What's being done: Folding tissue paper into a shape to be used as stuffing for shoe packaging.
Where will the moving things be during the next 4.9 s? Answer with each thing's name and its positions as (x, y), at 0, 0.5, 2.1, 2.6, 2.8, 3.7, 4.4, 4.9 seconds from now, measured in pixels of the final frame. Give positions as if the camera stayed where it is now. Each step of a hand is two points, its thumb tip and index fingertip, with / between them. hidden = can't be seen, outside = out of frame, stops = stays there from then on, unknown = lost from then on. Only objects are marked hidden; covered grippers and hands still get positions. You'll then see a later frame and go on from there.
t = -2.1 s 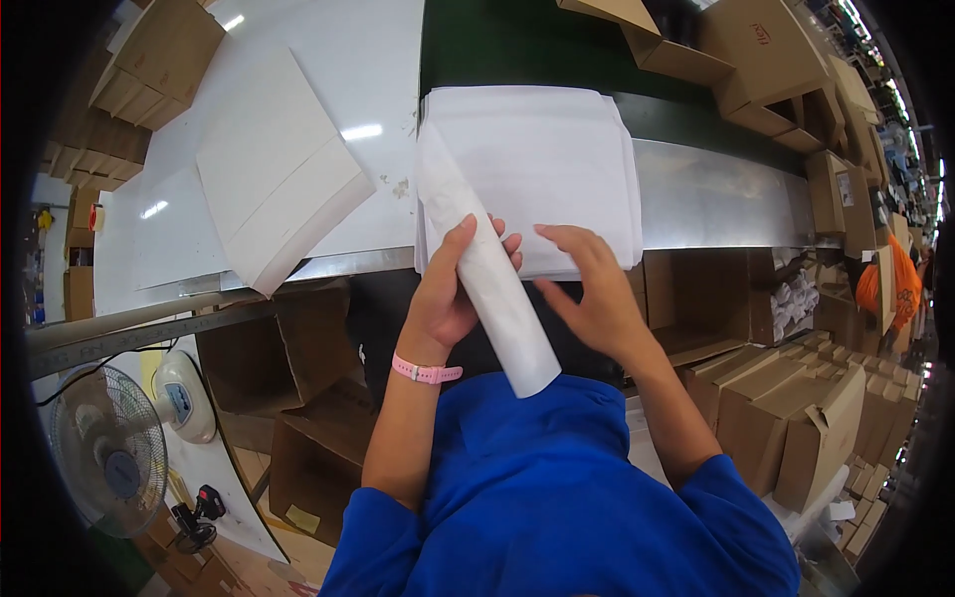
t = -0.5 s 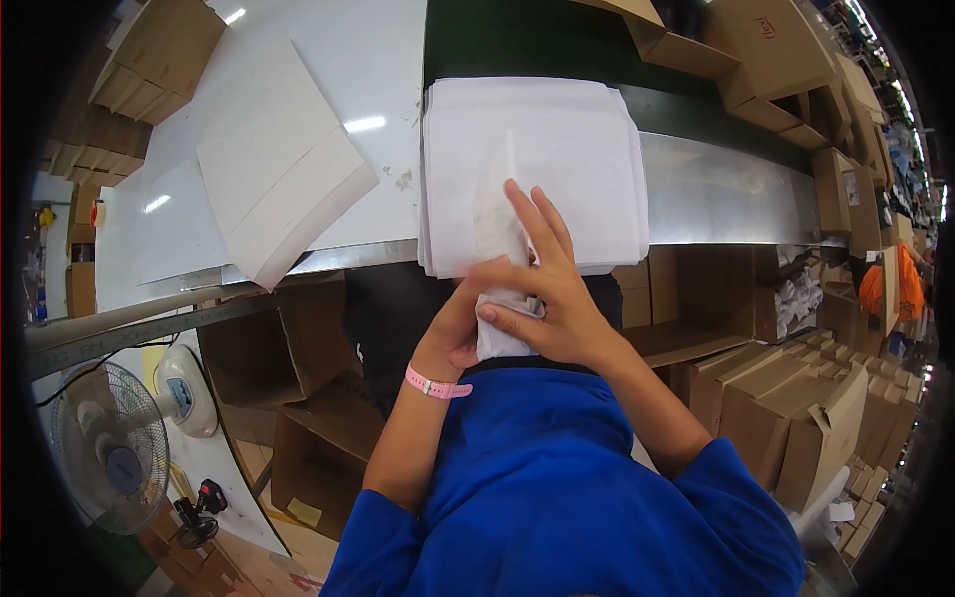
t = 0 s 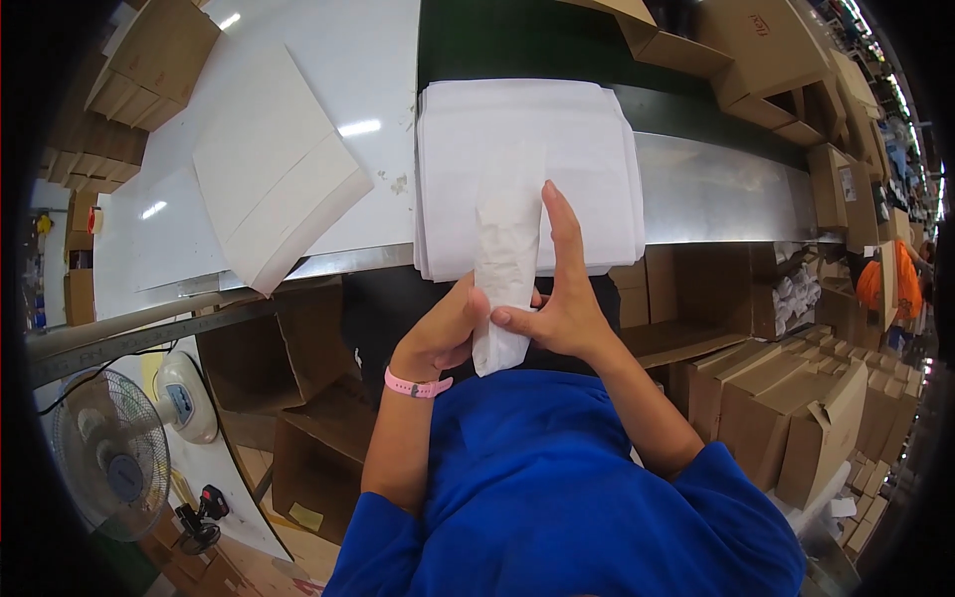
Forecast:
rolled white tissue paper stuffing: (506, 261) (518, 256) (513, 300) (516, 296) (513, 295) (501, 282) (513, 292) (503, 301)
left hand: (469, 290)/(524, 282) (526, 361)/(536, 280) (480, 280)/(526, 279) (521, 319)/(515, 244) (524, 314)/(509, 242) (490, 298)/(452, 239) (446, 278)/(422, 237) (482, 332)/(486, 275)
right hand: (487, 317)/(546, 190) (515, 299)/(588, 194) (538, 321)/(514, 254) (531, 308)/(516, 274) (534, 304)/(517, 275) (507, 315)/(539, 255) (635, 279)/(552, 238) (521, 318)/(508, 268)

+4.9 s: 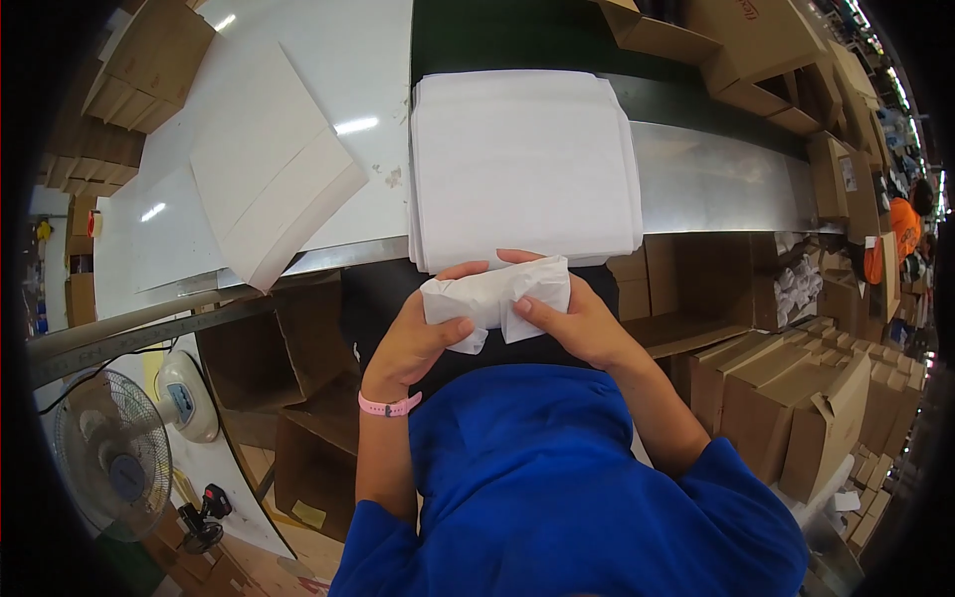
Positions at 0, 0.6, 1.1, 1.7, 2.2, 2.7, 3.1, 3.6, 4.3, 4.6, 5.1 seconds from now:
rolled white tissue paper stuffing: (495, 293) (502, 288) (500, 283) (483, 273) (491, 271) (491, 272) (490, 269) (508, 302) (492, 325) (532, 337) (547, 322)
left hand: (474, 324)/(479, 267) (495, 316)/(492, 268) (490, 309)/(488, 264) (477, 279)/(472, 250) (489, 291)/(479, 246) (484, 279)/(478, 247) (483, 273)/(473, 235) (532, 342)/(470, 257) (542, 381)/(488, 251) (568, 376)/(526, 250) (568, 349)/(548, 254)
right hand: (514, 309)/(501, 259) (512, 308)/(505, 268) (508, 304)/(503, 263) (488, 290)/(489, 250) (499, 294)/(495, 248) (496, 290)/(497, 249) (506, 299)/(491, 237) (509, 319)/(518, 248) (561, 363)/(513, 280) (580, 301)/(520, 296) (599, 276)/(546, 298)

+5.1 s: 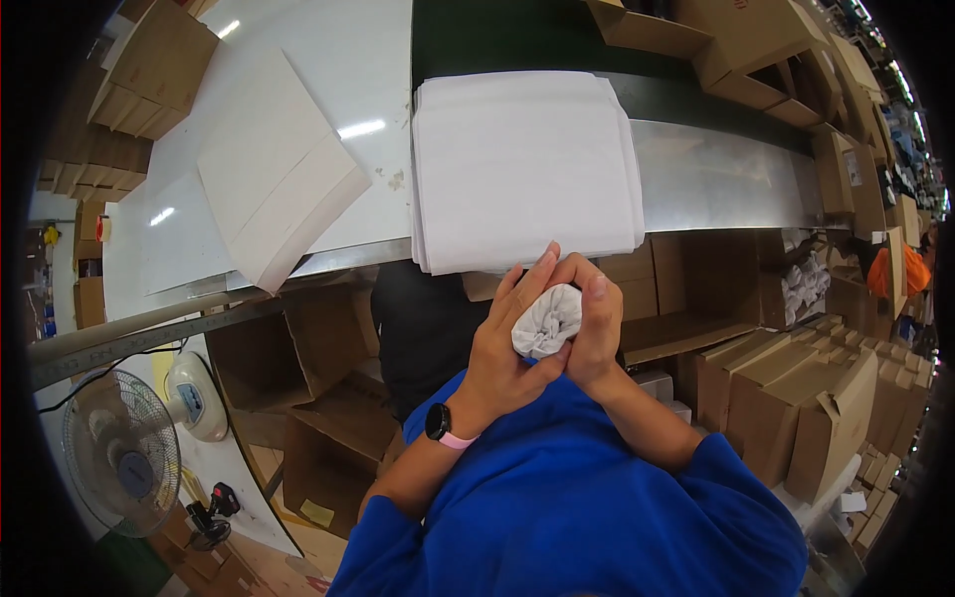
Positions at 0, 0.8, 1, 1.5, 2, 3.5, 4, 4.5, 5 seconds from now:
rolled white tissue paper stuffing: (546, 321) (535, 308) (536, 308) (475, 304) (497, 294) hidden hidden hidden hidden
left hand: (568, 348)/(547, 254) (579, 363)/(542, 246) (576, 355)/(551, 248) (476, 302)/(479, 244) (504, 294)/(499, 244) (461, 272)/(473, 261) (462, 277)/(474, 266) (428, 274)/(440, 263) (445, 274)/(457, 261)
right hand: (596, 275)/(546, 297) (581, 241)/(533, 270) (579, 241)/(530, 270) (490, 322)/(477, 280) (507, 317)/(495, 270) (618, 386)/(626, 362) (618, 381)/(625, 372) (613, 377)/(612, 367) (623, 377)/(631, 380)

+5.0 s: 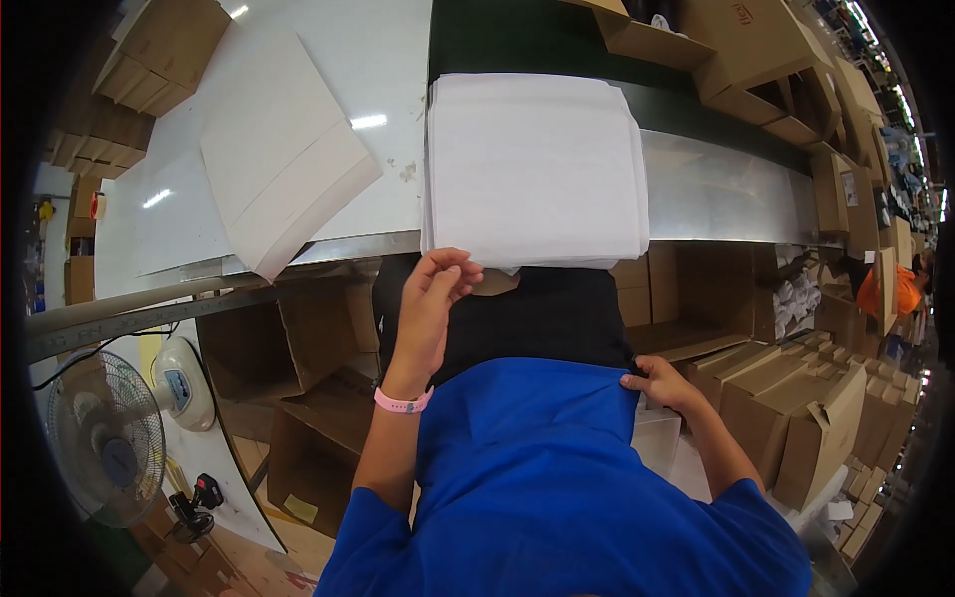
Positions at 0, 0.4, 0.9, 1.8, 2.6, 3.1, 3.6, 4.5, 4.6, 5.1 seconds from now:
left hand: (455, 268)/(467, 256) (611, 367)/(629, 348) unknown
right hand: (621, 381)/(627, 385) (615, 382)/(620, 379) (620, 377)/(621, 384) (627, 381)/(633, 382) (628, 377)/(635, 376) (629, 377)/(635, 375) (628, 378)/(636, 376) (622, 382)/(619, 361) (618, 381)/(619, 361) (620, 374)/(622, 375)

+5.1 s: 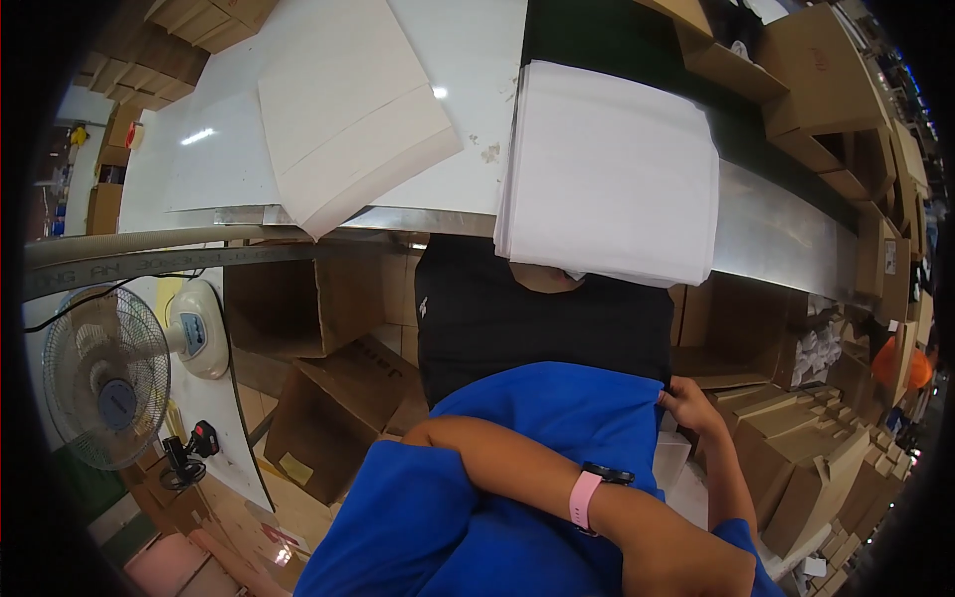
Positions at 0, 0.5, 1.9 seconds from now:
left hand: outside (705, 589)/(716, 587) (333, 105)/(335, 79)
right hand: (651, 394)/(652, 394) (659, 399)/(657, 401) (728, 206)/(741, 189)

